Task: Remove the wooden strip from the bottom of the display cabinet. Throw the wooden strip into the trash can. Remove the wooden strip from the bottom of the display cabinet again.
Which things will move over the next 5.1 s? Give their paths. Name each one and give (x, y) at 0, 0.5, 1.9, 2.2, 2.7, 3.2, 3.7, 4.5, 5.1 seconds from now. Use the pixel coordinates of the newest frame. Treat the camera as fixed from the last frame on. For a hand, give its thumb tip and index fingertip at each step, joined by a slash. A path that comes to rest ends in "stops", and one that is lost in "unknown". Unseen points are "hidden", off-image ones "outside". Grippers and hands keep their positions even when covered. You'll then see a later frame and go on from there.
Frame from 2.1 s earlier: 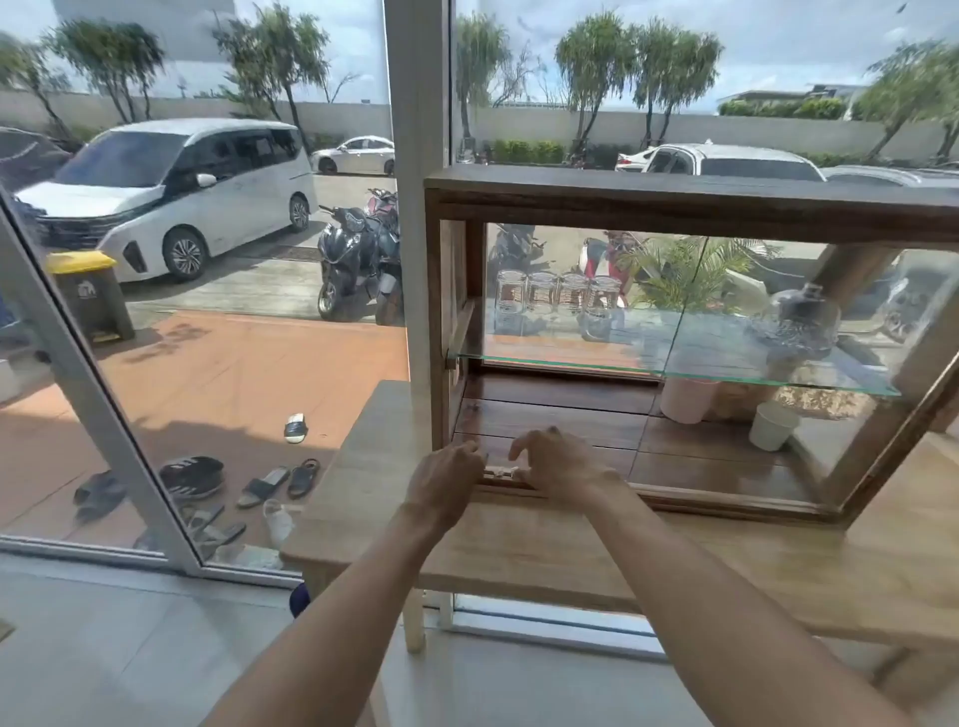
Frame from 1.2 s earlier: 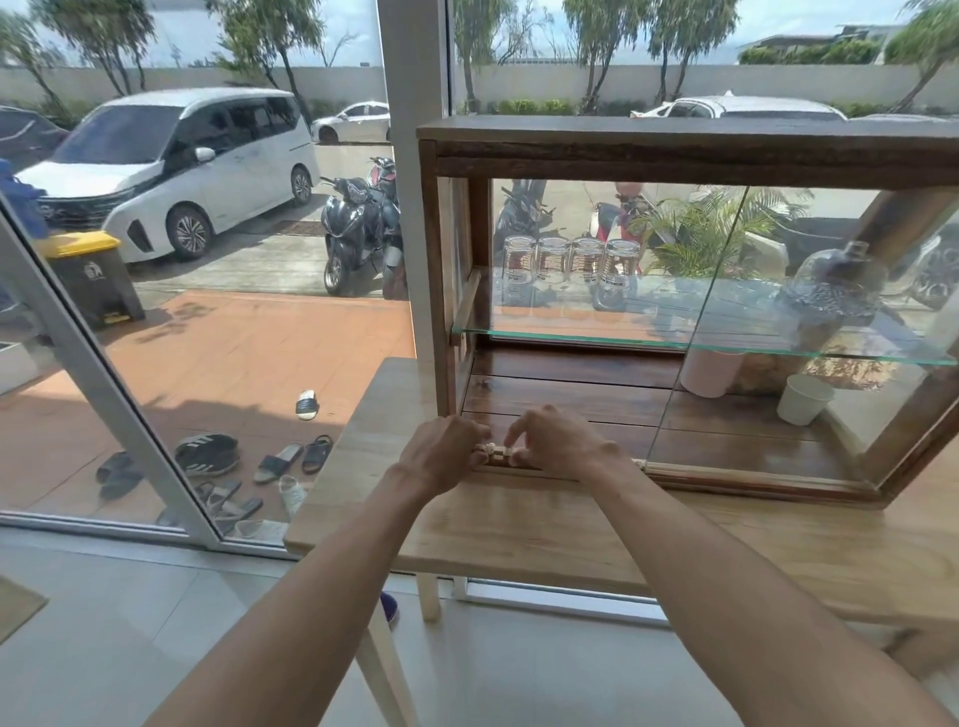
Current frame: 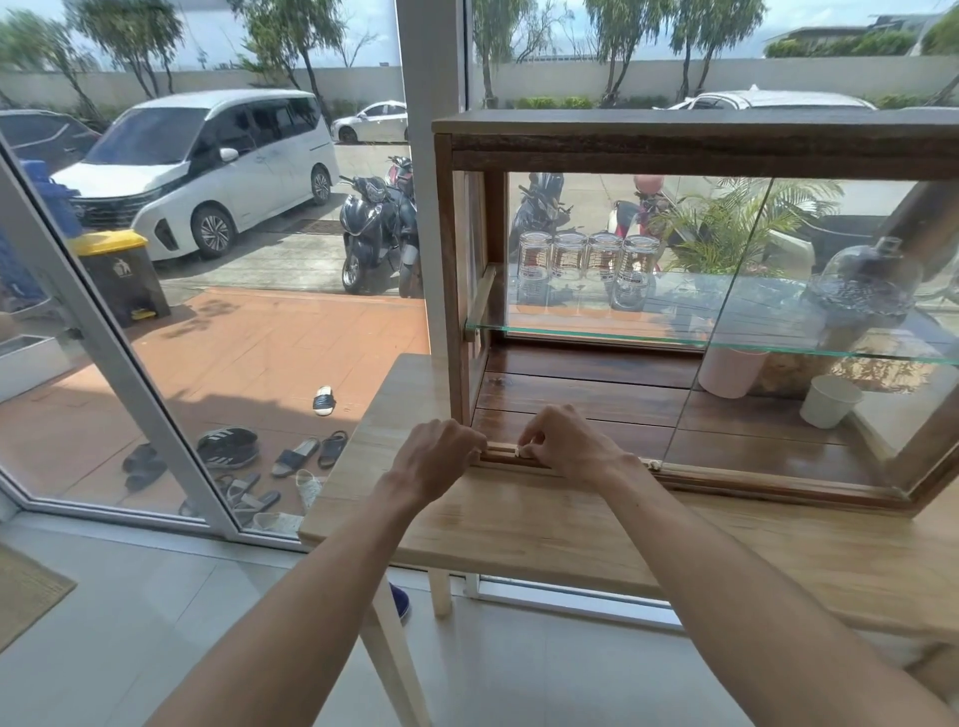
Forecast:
small pale wood bits: (521, 450) (518, 448) (230, 687) outside outside outside hidden hidden hidden
left hand: (475, 446)/(483, 446) (483, 458)/(487, 443) (178, 717)/(177, 703) outside outside outside (153, 641)/(147, 612) (503, 470)/(498, 471) (564, 457)/(562, 442)
right hand: (529, 448)/(522, 450) (527, 445)/(519, 442) (243, 681)/(253, 674) outside outside outside (221, 632)/(220, 595) (637, 454)/(617, 436) (614, 456)/(599, 434)

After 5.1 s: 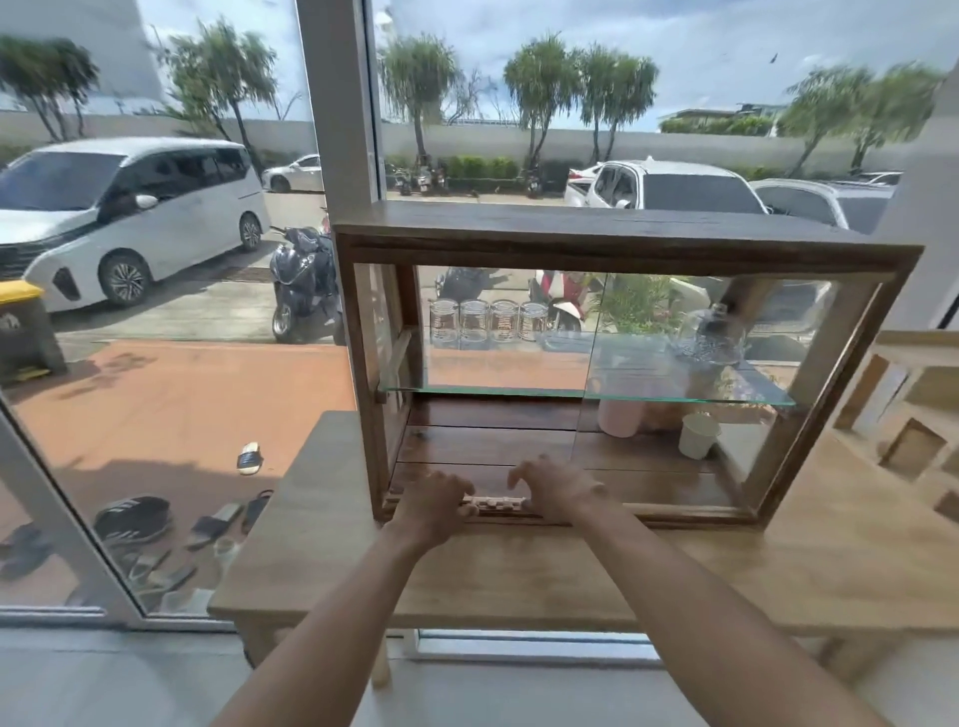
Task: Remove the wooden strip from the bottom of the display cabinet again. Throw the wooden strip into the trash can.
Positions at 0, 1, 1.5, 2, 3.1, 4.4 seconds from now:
small pale wood chip: (482, 502) (492, 503) (483, 501) (470, 503) (360, 531) outside
small pale wood chip: (503, 504) (509, 503) (505, 501) (503, 501) (409, 516) outside
left hand: (476, 503)/(475, 490) (492, 498)/(496, 492) (482, 492)/(485, 491) (467, 502)/(471, 501) (361, 530)/(361, 531) outside
right hand: (519, 499)/(507, 480) (512, 500)/(499, 493) (511, 496)/(502, 498) (509, 495)/(500, 500) (416, 521)/(420, 520) outside

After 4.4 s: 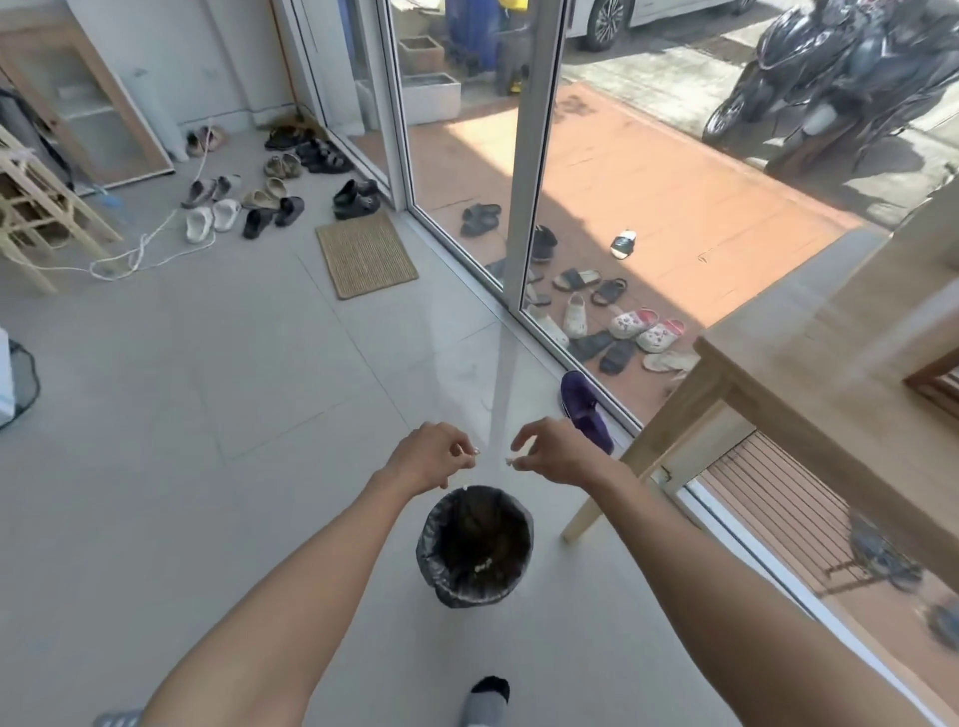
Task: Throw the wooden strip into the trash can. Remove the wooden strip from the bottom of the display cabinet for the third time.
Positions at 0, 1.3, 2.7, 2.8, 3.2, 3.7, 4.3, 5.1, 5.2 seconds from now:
small pale wood chip: (474, 457) (482, 567) stops
small pale wood chip: (511, 460) (493, 561) stops
left hand: (475, 461)/(472, 458) (499, 450)/(495, 438) outside outside outside outside outside outside outside
right hand: (509, 465)/(514, 455) (566, 467)/(563, 449) outside outside outside outside outside outside outside

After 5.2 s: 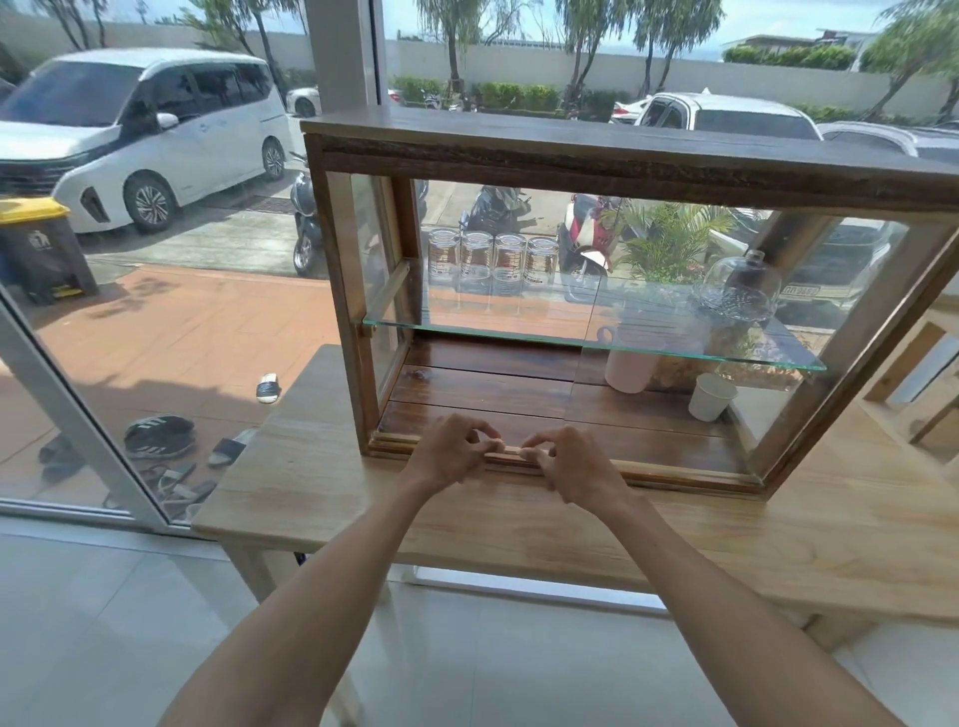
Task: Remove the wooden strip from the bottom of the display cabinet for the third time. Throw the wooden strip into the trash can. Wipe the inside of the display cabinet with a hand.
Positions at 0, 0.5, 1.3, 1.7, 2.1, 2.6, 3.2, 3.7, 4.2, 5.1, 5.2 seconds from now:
sliding glass door panel: (712, 345) (712, 345) (712, 345) (712, 345) (712, 345) (712, 345) (712, 345) (712, 345) (707, 346) (651, 333) (641, 332)
small pale wood piece: (498, 442) (277, 507) outside outside outside hidden hidden hidden hidden hidden hidden
small pale wood piece: (527, 451) (323, 500) outside outside outside hidden hidden hidden hidden hidden hidden
left hand: (502, 444)/(500, 443) (318, 489)/(315, 481) outside outside outside (161, 565)/(163, 526) (437, 527)/(427, 472) (462, 571)/(434, 480) stops
right hand: (524, 450)/(521, 450) (344, 492)/(350, 489) outside outside outside (229, 547)/(242, 535) (529, 501)/(527, 502) (620, 447)/(630, 406) (616, 422)/(655, 349) (533, 414)/(557, 342) (528, 417)/(547, 343)

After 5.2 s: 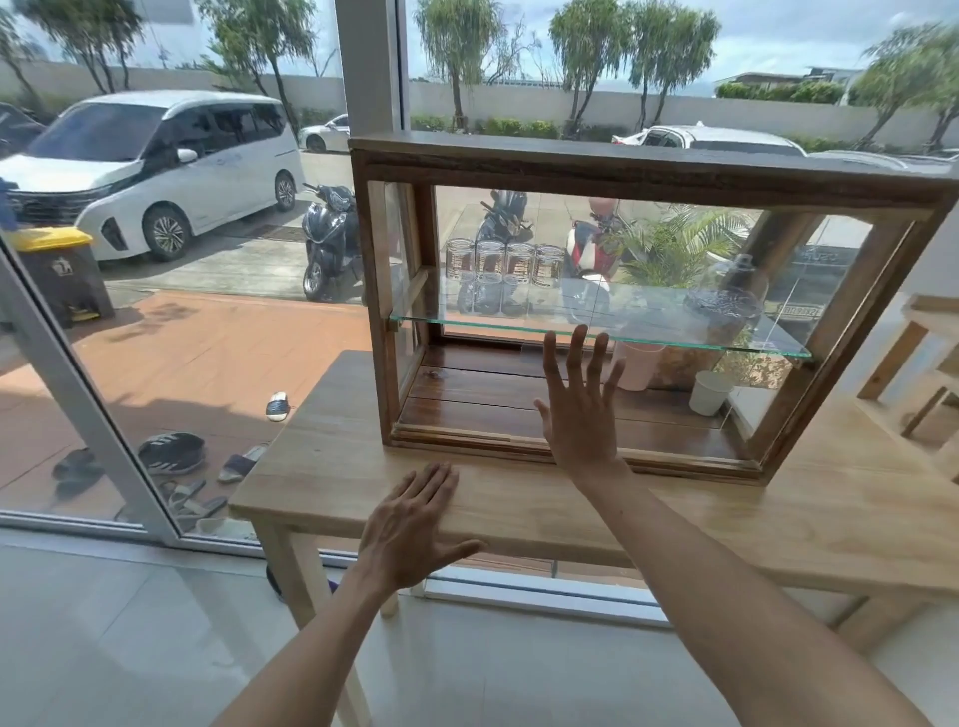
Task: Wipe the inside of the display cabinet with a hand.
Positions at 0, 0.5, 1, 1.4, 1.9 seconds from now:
sliding glass door panel: (641, 325) (645, 327) (626, 328) (543, 323) (490, 316)
left hand: (485, 543)/(452, 472) (473, 545)/(450, 468) (452, 542)/(430, 474) stops
right hand: (540, 406)/(556, 334) (613, 409)/(635, 329) (601, 417)/(637, 325) (538, 412)/(559, 321) (485, 408)/(499, 315)

